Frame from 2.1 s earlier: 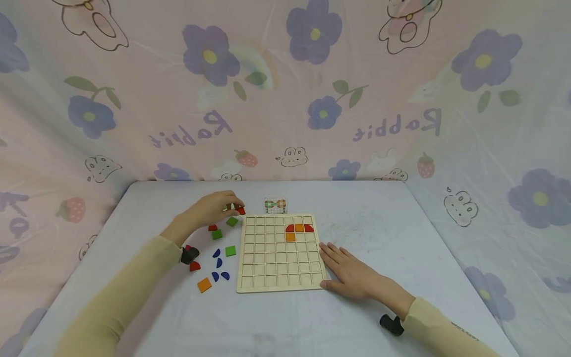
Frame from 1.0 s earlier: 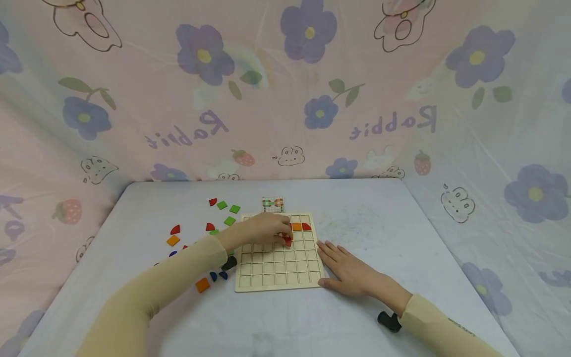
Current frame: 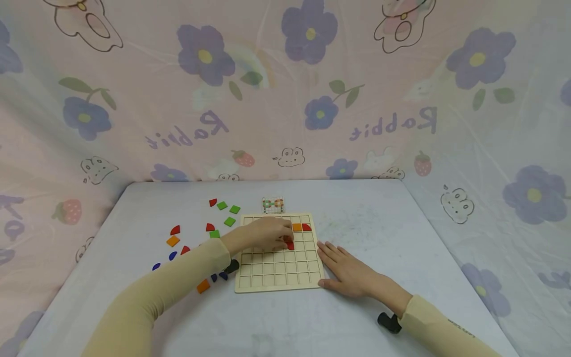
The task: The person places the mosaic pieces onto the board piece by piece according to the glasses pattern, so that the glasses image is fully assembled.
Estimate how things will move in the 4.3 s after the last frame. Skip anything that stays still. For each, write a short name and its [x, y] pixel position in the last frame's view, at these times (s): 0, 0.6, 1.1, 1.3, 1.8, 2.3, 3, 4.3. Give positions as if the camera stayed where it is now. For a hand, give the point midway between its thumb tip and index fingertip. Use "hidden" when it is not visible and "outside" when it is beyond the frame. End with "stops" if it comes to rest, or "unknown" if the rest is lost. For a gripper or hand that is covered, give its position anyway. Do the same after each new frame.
orange square tile: [173, 240] [173, 240] [173, 240] [173, 240] [173, 240] [173, 240] [173, 240] [237, 213]
left hand: [292, 247] [292, 245] [263, 223] [243, 220] [194, 231] [167, 245] [169, 245] [235, 217]

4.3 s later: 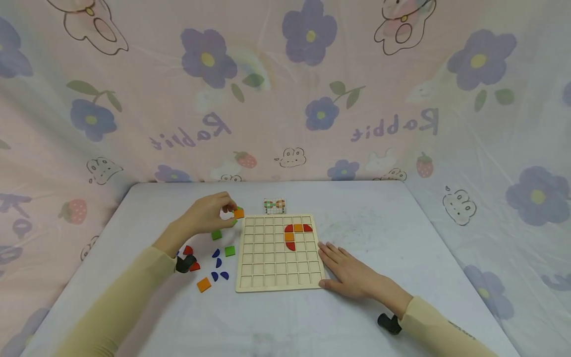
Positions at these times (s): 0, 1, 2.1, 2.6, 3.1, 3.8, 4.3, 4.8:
orange square tile: [238, 213] [290, 234] [301, 245] stops
left hand: [237, 217] [289, 237] [301, 249] [300, 247] [278, 224] [214, 209] stops

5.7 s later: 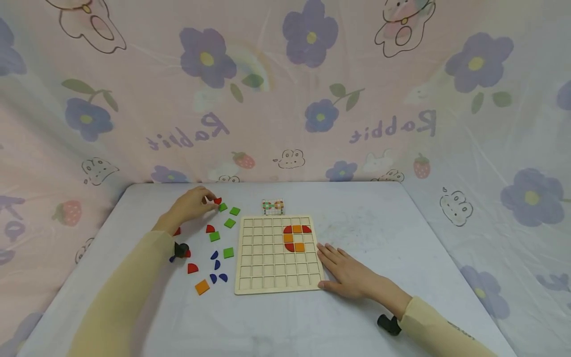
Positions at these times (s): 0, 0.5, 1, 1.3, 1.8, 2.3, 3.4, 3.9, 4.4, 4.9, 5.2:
red quarter-circle tile: [218, 200] [237, 206] [265, 217] [280, 228] [301, 241] [308, 246] stops
left hand: [217, 204] [236, 210] [265, 222] [280, 232] [302, 245] [310, 249] [311, 249] [311, 242] [281, 218] [233, 213] [211, 222]

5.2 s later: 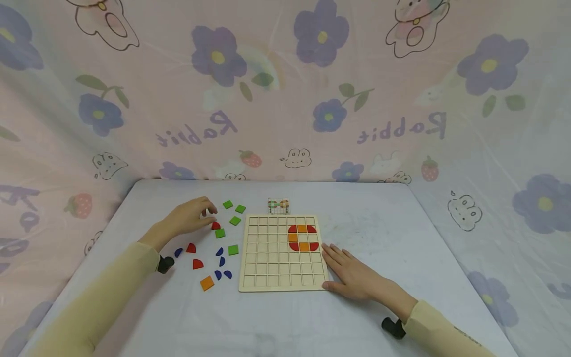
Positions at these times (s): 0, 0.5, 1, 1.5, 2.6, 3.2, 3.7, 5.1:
orange square tile: [207, 283] [207, 283] [207, 283] [207, 283] [227, 264] [262, 249] [288, 238] [313, 236]
left hand: [216, 219] [199, 239] [210, 276] [206, 289] [225, 270] [263, 254] [287, 243] [313, 238]

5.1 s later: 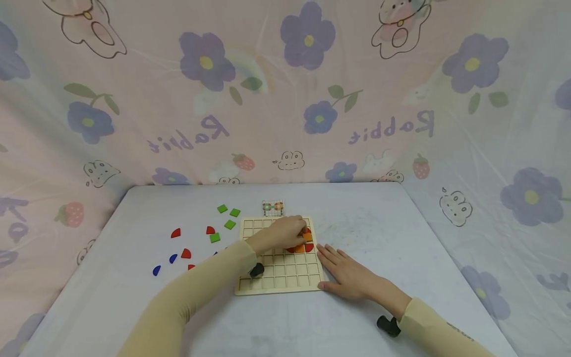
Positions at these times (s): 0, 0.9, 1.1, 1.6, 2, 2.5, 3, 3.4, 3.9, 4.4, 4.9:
green square tile: [229, 224] [229, 224] [229, 224] [229, 224] [229, 224] [229, 224] [230, 225] [230, 225] [232, 222] [250, 224] [269, 231]
left hand: [308, 239] [308, 236] [302, 229] [262, 212] [236, 213] [230, 223] [230, 225] [230, 227] [234, 224] [252, 227] [270, 234]

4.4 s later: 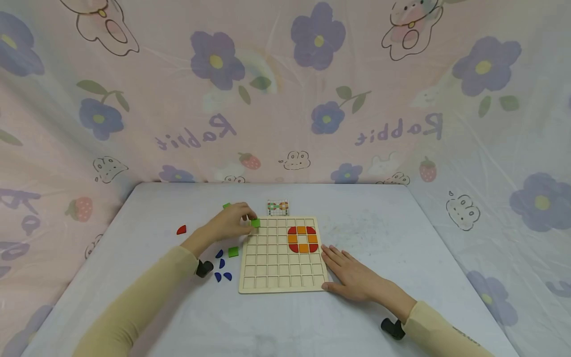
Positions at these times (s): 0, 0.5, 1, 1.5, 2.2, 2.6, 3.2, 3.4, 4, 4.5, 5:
green square tile: [255, 223] [274, 231] [282, 236] stops
green square tile: [240, 211] [240, 211] [240, 211] [240, 211] [240, 211] [240, 211] [240, 211] [241, 211] [240, 212] [250, 214] [264, 228]
left hand: [257, 226] [275, 234] [284, 239] [284, 240] [285, 240] [273, 224] [243, 209] [241, 210] [242, 213] [251, 216] [267, 230]

